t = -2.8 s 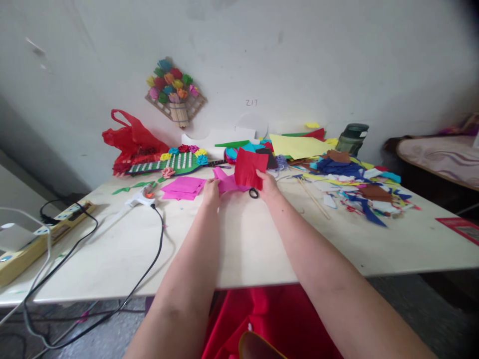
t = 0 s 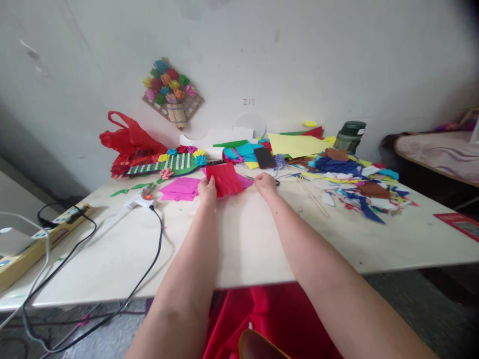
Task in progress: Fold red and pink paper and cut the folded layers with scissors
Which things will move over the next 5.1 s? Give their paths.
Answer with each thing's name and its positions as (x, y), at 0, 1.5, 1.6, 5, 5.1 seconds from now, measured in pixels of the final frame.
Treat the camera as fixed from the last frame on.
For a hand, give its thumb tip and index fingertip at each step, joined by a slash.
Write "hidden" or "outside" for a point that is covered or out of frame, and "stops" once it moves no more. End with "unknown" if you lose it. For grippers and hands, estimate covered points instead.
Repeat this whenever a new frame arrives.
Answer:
long pink paper strip: (243, 182) (239, 190) (239, 191) (251, 181) (250, 182)
right hand: (256, 181)/(252, 181) (239, 182)/(241, 180) (238, 184)/(238, 181) (267, 169)/(264, 167) (254, 172)/(252, 172)

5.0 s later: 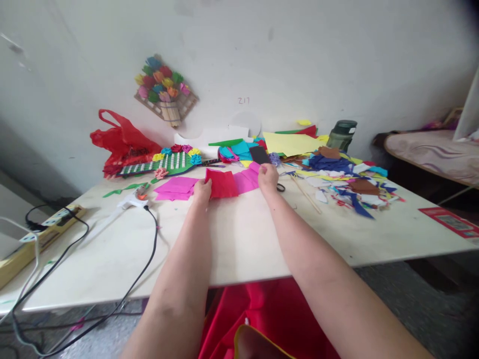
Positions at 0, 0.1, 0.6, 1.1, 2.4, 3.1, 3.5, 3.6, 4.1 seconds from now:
red paper square: (222, 183) (222, 184) (229, 185) stops
long pink paper strip: (246, 179) (246, 181) (258, 174) stops
left hand: (213, 179)/(214, 182) (215, 177)/(216, 179) (222, 178)/(223, 178) (222, 179)/(226, 177) (218, 176)/(223, 177) (219, 176)/(226, 176) (222, 175)/(228, 176) (224, 178)/(229, 178) (224, 181)/(226, 180)
right hand: (262, 168)/(259, 166) (249, 171)/(248, 170) (236, 177)/(236, 178) (238, 177)/(238, 179) stops

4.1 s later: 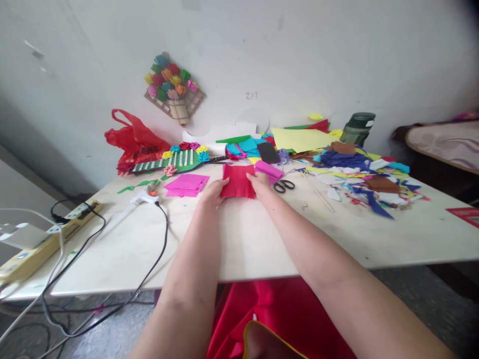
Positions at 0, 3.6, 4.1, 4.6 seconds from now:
red paper square: (238, 182) (229, 185) stops

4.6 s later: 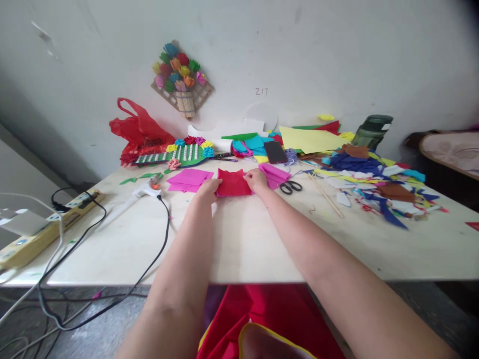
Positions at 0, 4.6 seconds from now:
right hand: (245, 176)/(245, 179) (238, 184)/(239, 176)

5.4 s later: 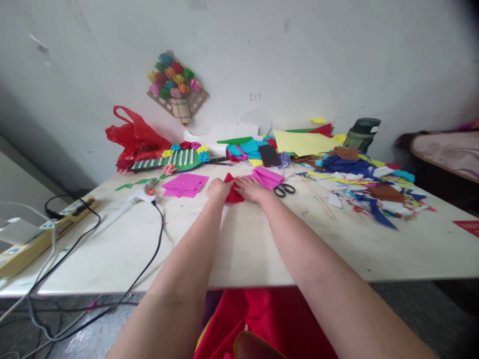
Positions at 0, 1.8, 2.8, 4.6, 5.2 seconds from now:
red paper square: (232, 189) (235, 186) (234, 184) (232, 179) (229, 178)
long pink paper strip: (263, 178) (262, 179) (258, 179) (252, 179) (250, 178)
black-handled scissors: (281, 188) (281, 188) (281, 188) (280, 183) (280, 164)
left hand: (234, 182)/(222, 185) (231, 179)/(229, 182) (230, 177)/(228, 180) (228, 174)/(228, 176) (225, 172)/(225, 173)
right hand: (234, 188)/(234, 180) (240, 184)/(241, 176) (241, 181)/(240, 172) (276, 183)/(280, 176) (278, 167)/(282, 166)

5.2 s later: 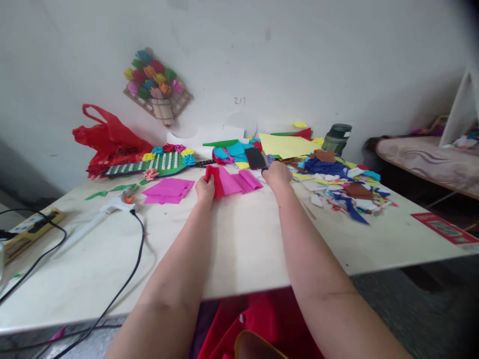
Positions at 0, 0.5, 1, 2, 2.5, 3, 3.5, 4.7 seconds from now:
red paper square: (216, 182) (209, 179) (205, 177) (200, 178) stops
long pink paper strip: (237, 182) (226, 180) stops
black-handled scissors: (266, 168) (241, 182) (246, 191) (226, 193) (223, 193) stops
left hand: (211, 176)/(212, 177) (207, 174)/(207, 175) (202, 172)/(204, 173) (195, 173)/(198, 174) stops
right hand: (264, 170)/(268, 169) (234, 180)/(238, 188) (241, 191)/(242, 198) (220, 190)/(224, 200) (217, 185)/(220, 199) stops

